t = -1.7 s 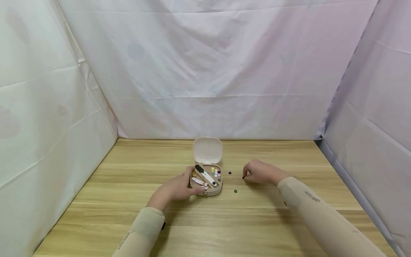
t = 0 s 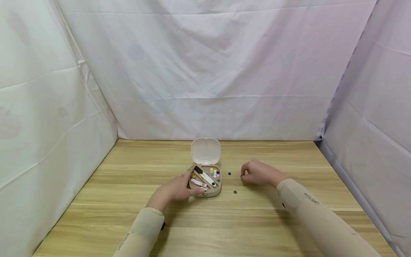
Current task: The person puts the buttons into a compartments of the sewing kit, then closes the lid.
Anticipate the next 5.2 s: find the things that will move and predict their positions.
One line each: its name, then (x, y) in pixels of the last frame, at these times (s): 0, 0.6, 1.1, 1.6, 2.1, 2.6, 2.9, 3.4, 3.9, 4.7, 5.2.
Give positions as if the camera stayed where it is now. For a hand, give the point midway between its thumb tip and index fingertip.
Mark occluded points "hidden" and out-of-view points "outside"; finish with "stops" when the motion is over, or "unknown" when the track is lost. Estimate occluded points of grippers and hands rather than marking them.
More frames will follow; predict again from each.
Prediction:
black button: (241, 176) (233, 169) (222, 165) (215, 163) (210, 166) (208, 169) stops
right hand: (243, 179) (235, 172) (225, 168) (217, 165) (212, 169) (209, 172) (210, 173) (210, 173) (214, 170) (226, 176) (234, 188)

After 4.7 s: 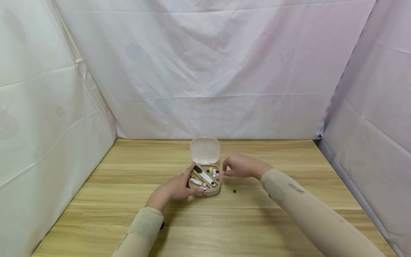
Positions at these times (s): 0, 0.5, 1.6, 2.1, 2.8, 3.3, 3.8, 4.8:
green button: (234, 191) (234, 191) (234, 191) (234, 191) (231, 180) (221, 168) (210, 167) (208, 167)
right hand: (225, 176) (233, 187) (236, 193) (236, 194) (233, 183) (224, 171) (213, 168) (210, 169)

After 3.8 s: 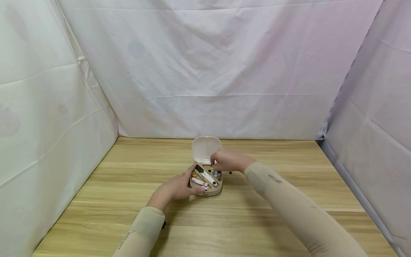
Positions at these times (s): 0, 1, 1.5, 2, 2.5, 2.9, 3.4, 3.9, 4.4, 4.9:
right hand: (214, 168) (212, 169) (218, 167) (226, 167) (231, 175) stops

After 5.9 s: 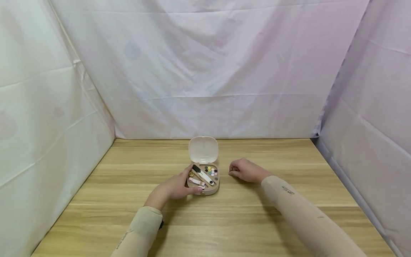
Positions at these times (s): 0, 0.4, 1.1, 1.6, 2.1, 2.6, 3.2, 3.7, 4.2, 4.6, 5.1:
dark blue button: (229, 173) (229, 172) (230, 173) (225, 172) (218, 174) (218, 175) (221, 172) (218, 165) (205, 163) (200, 165) (198, 165)
right hand: (231, 175) (231, 175) (231, 175) (226, 173) (218, 176) (217, 178) (222, 175) (220, 168) (206, 166) (202, 168) (200, 168)

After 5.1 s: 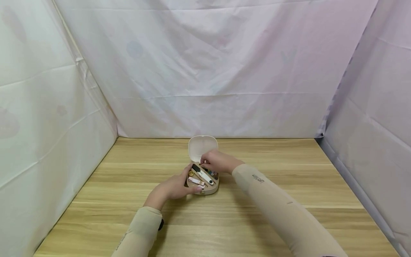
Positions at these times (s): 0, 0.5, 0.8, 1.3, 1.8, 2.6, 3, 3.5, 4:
beige sewing kit with hinged lid: (203, 178) (203, 178) (203, 178) (204, 178) (205, 179) (218, 182) (223, 183) stops
right hand: (202, 167) (205, 165) (212, 175) (209, 176) (212, 177) (228, 181) (231, 182) (237, 173) (242, 147)

